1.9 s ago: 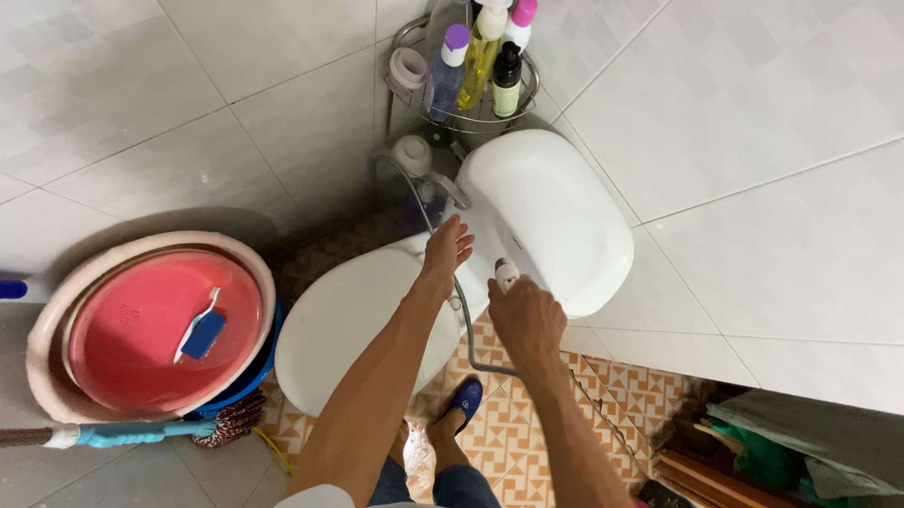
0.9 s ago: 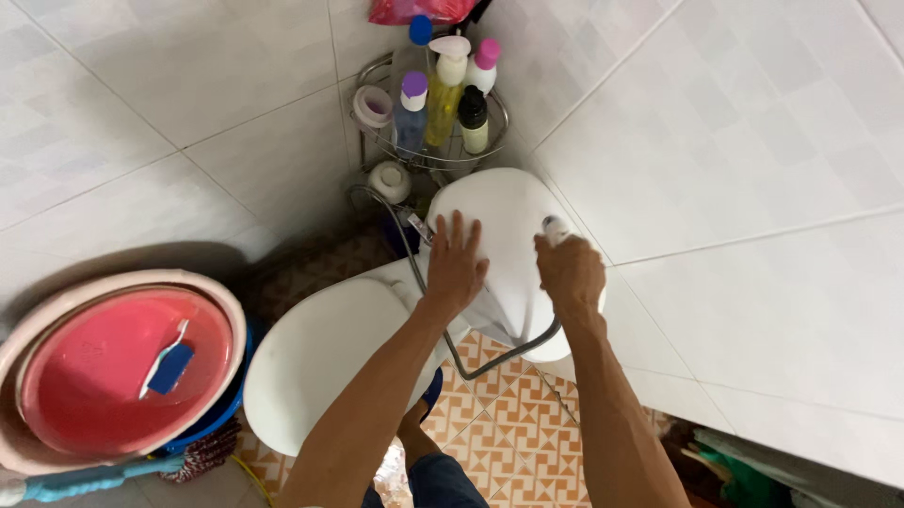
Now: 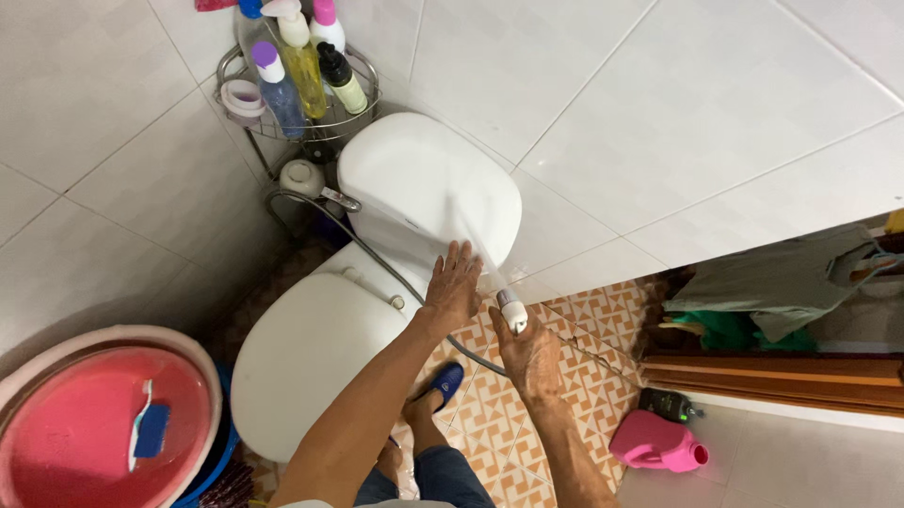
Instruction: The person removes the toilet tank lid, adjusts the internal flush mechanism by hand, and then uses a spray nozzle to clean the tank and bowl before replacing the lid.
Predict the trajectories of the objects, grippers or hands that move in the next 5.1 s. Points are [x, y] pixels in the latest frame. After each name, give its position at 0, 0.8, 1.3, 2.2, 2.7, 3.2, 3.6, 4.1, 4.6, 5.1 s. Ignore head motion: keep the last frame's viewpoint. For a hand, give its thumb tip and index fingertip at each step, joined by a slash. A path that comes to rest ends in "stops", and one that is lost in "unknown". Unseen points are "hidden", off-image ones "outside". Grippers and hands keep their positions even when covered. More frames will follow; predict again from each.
white spray nozzle with hose: [513, 312] [496, 322] [545, 328] [588, 314] [625, 319] [685, 227] [614, 63] [440, 113] [355, 195] [361, 223]
left hand: [478, 295]/[475, 254] [455, 283]/[466, 244] [471, 293]/[475, 249] [453, 291]/[467, 252] [467, 277]/[471, 232] [485, 292]/[495, 245] [498, 302]/[501, 261] [423, 276]/[401, 244] [384, 304]/[360, 281] [380, 320]/[356, 301]
right hand: [492, 313]/[508, 324] [483, 332]/[493, 319] [529, 331]/[532, 340] [574, 316]/[576, 336] [612, 321]/[615, 336] [664, 231]/[670, 257] [596, 83]/[618, 104] [431, 139]/[452, 146] [358, 212]/[375, 207] [366, 243]/[385, 236]

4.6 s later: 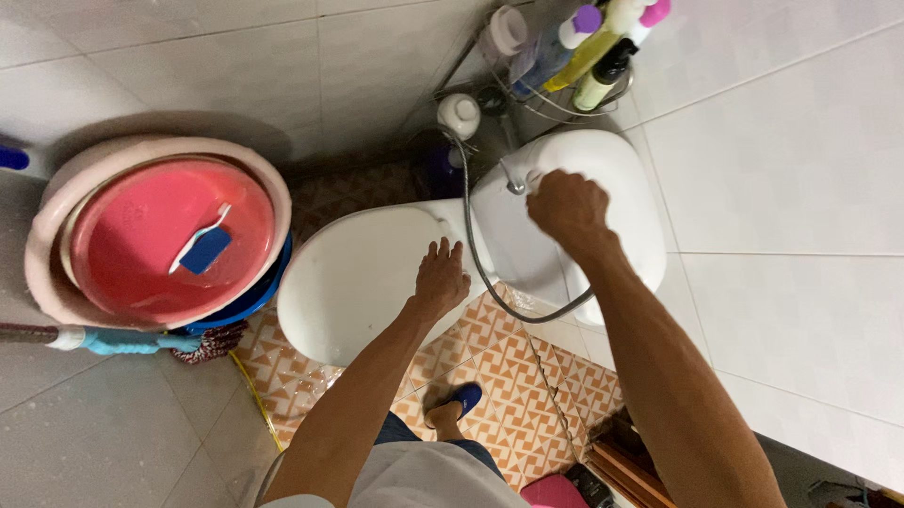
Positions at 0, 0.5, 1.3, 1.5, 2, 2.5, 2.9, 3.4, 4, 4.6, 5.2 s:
white spray nozzle with hose: [537, 183] [511, 204] [498, 212] [509, 210] [506, 260] [529, 313] [522, 364] [593, 415] [640, 434] [626, 490] [570, 427]
left hand: [463, 279]/[455, 244] [447, 288]/[435, 256] [445, 296]/[435, 266] [445, 297]/[434, 268] [450, 302]/[440, 273] [474, 324]/[469, 297] [470, 355]/[467, 333] [512, 388]/[504, 360] [526, 405]/[518, 376] [583, 340]/[584, 343] [509, 312]/[512, 313]
right hand: [529, 201]/[545, 206] [501, 225]/[523, 231] [487, 228]/[506, 241] [497, 228]/[516, 242] [500, 277]/[514, 288] [517, 320]/[527, 337] [508, 369]/[522, 380] [585, 412]/[584, 422] [632, 432]/[626, 441] [618, 492]/[612, 492] [560, 430]/[562, 428]

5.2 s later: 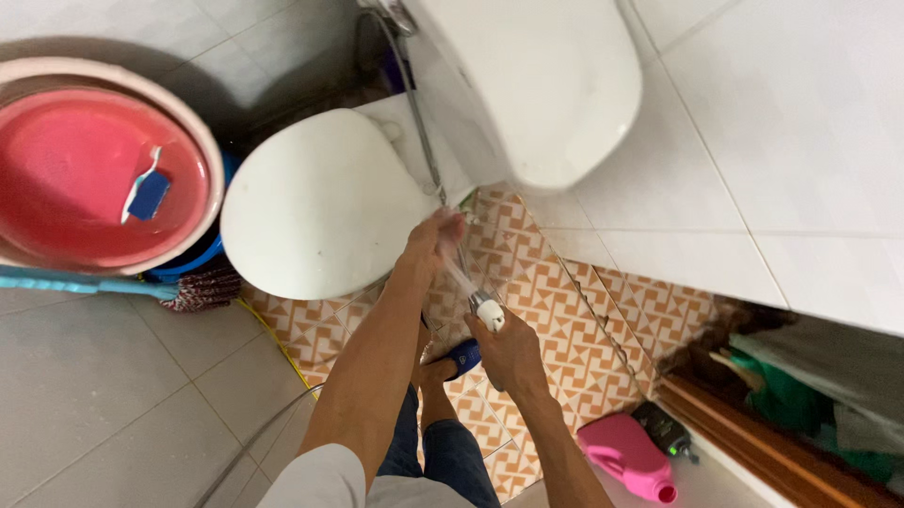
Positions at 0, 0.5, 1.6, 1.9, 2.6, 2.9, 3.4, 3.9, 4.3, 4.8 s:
white spray nozzle with hose: [487, 312] [541, 257] [403, 290] [292, 305] [435, 214] [401, 222] [402, 331] [509, 216] [432, 123] [495, 240]
white oval toilet seat lid: [325, 205] [325, 205] [325, 205] [325, 205] [322, 220] [317, 218] [336, 189] [437, 104] [441, 95] [441, 95]
left hand: [447, 211]/[452, 212] [394, 264]/[399, 263] [323, 306]/[322, 305] [295, 309]/[294, 308] [283, 300]/[279, 303] [280, 301]/[267, 312] [321, 275]/[327, 273] [475, 170]/[476, 158] [430, 273]/[421, 265] [416, 276]/[413, 270]
right hand: [469, 314]/[484, 317] [518, 268]/[535, 282] [391, 305]/[408, 288] [289, 317]/[315, 302] [414, 225]/[431, 237] [391, 240]/[415, 250] [386, 348]/[418, 334] [493, 238]/[533, 241] [424, 150]/[460, 143] [482, 252]/[513, 253]

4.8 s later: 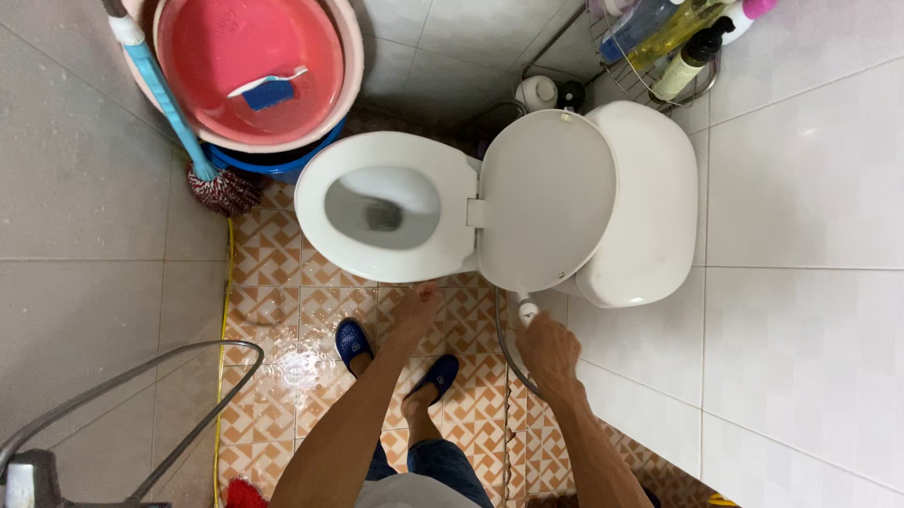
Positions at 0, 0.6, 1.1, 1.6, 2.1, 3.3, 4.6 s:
white spray nozzle with hose: [528, 313] [498, 239] [352, 196] [313, 259] [470, 218] [444, 253] [480, 278]
white toilet seat ring: [384, 206] [384, 206] [384, 206] [384, 206] [386, 205] [409, 183] [532, 200]
left hand: [438, 295]/[434, 288] [388, 288]/[387, 284] [302, 260]/[301, 257] [294, 240]/[301, 240] [318, 251]/[321, 249] [361, 239]/[363, 243] [446, 307]/[442, 289]
right hand: [514, 314]/[533, 331] [479, 245]/[498, 264] [333, 203]/[360, 209] [301, 265]/[332, 265] [448, 221]/[462, 239] [422, 251]/[434, 274] [482, 296]/[492, 299]

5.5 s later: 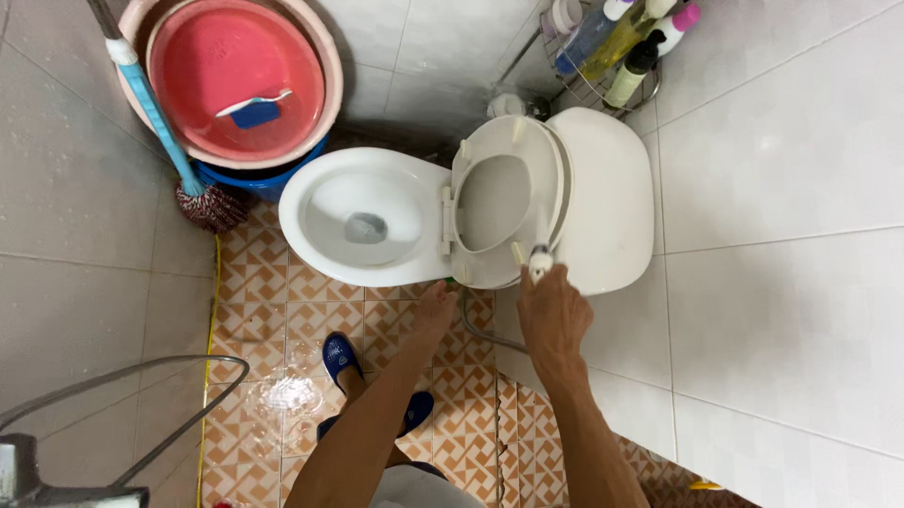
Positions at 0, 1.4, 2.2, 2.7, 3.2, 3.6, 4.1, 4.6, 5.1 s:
white spray nozzle with hose: [541, 264] [399, 224] [352, 306] [405, 250] [401, 277] [394, 301] [469, 335] [482, 264] [500, 299]
white oval toilet seat lid: [537, 202] [537, 202] [537, 202] [537, 202] [537, 202] [537, 202] [537, 202] [537, 202] [496, 171]
white toilet seat ring: [503, 202] [503, 202] [503, 202] [503, 202] [503, 202] [503, 202] [503, 202] [503, 202] [465, 170]
left hand: [455, 294]/[442, 283] [321, 294]/[315, 287] [313, 318]/[307, 311] [323, 325]/[316, 317] [319, 327]/[313, 320] [326, 330]/[319, 323] [432, 281]/[436, 275] [467, 194]/[468, 208] [514, 190]/[485, 134]
right hand: [524, 272]/[541, 290] [384, 235]/[411, 241] [340, 325]/[366, 324] [391, 264]/[417, 263] [387, 295]/[415, 303] [380, 314]/[404, 316] [458, 346]/[475, 342] [471, 265]/[483, 270] [477, 292]/[482, 318]

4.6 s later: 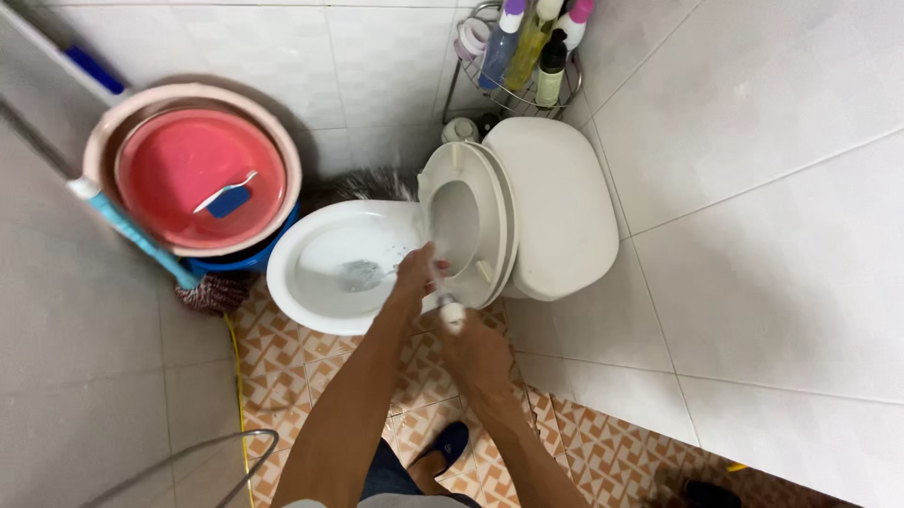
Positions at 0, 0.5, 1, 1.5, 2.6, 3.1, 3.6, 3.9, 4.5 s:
white spray nozzle with hose: [452, 315] [481, 340] [417, 288] [313, 274] [325, 118] [355, 135] [341, 200] [300, 340] [474, 389]
white oval toilet seat lid: [494, 223] [449, 210] [312, 255] [325, 259] stops
white toilet seat ring: [462, 226] [423, 219] hidden hidden hidden hidden hidden hidden hidden
left hand: [431, 243]/[436, 255] [464, 236]/[425, 191] [246, 277]/[234, 280] [280, 281]/[282, 281] [278, 369]/[275, 372] [288, 341]/[283, 344] [275, 393]/[267, 393] [296, 427]/[286, 426] [345, 469]/[337, 462]
right hand: [441, 320]/[456, 319] [457, 340]/[470, 362] [400, 294]/[422, 311] [294, 283]/[325, 287] [320, 135]/[334, 134] [356, 146]/[369, 150] [329, 215]/[357, 216] [294, 354]/[319, 333] [455, 398]/[482, 397]

